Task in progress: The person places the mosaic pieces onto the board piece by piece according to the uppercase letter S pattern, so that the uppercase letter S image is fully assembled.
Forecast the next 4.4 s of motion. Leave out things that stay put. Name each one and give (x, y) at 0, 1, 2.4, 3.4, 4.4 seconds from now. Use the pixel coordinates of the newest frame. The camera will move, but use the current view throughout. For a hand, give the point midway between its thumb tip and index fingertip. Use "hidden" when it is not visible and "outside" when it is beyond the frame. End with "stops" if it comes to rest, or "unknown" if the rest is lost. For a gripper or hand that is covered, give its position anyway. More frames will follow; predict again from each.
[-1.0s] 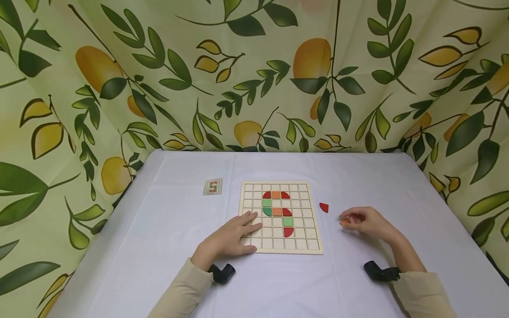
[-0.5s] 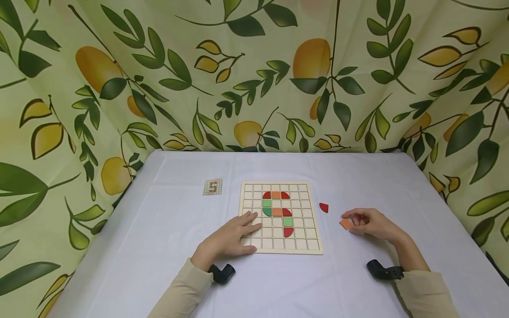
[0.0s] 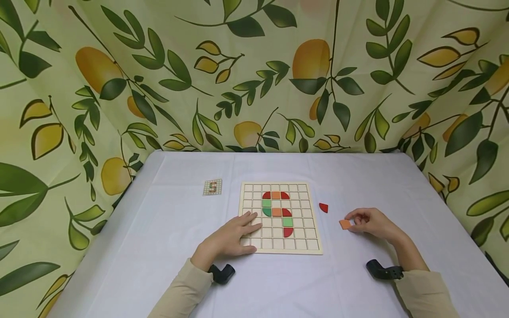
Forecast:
orange square mosaic tile: (345, 224) (325, 219) (297, 224) (282, 228) (278, 231)
right hand: (352, 228) (332, 223) (303, 228) (288, 233) (283, 235)

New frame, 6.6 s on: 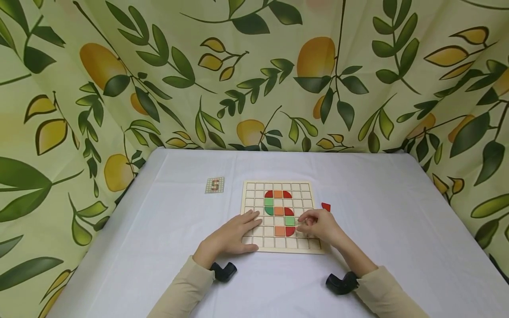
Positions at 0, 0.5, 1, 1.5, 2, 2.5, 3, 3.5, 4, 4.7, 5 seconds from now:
red quarter-circle mosaic tile: (326, 207) (326, 207) (326, 207) (326, 206) (326, 206) (326, 206) (325, 206) (326, 207) (324, 207) (316, 210) (309, 212)
right hand: (302, 229) (314, 220) (324, 213) (328, 210) (331, 209) (332, 209) (333, 211) (333, 211) (331, 211) (322, 214) (315, 217)

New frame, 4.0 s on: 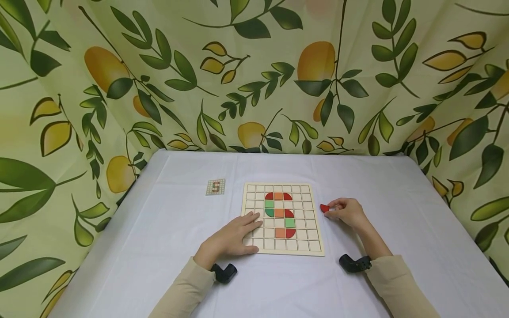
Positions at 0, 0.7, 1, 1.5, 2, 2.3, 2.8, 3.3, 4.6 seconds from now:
red quarter-circle mosaic tile: (324, 208) (316, 212) (309, 214) (299, 219) (292, 223) (287, 224) (283, 226) (279, 229) (270, 231)
right hand: (331, 213) (323, 216) (315, 218) (306, 222) (298, 228) (293, 229) (288, 231) (284, 234) (275, 235)

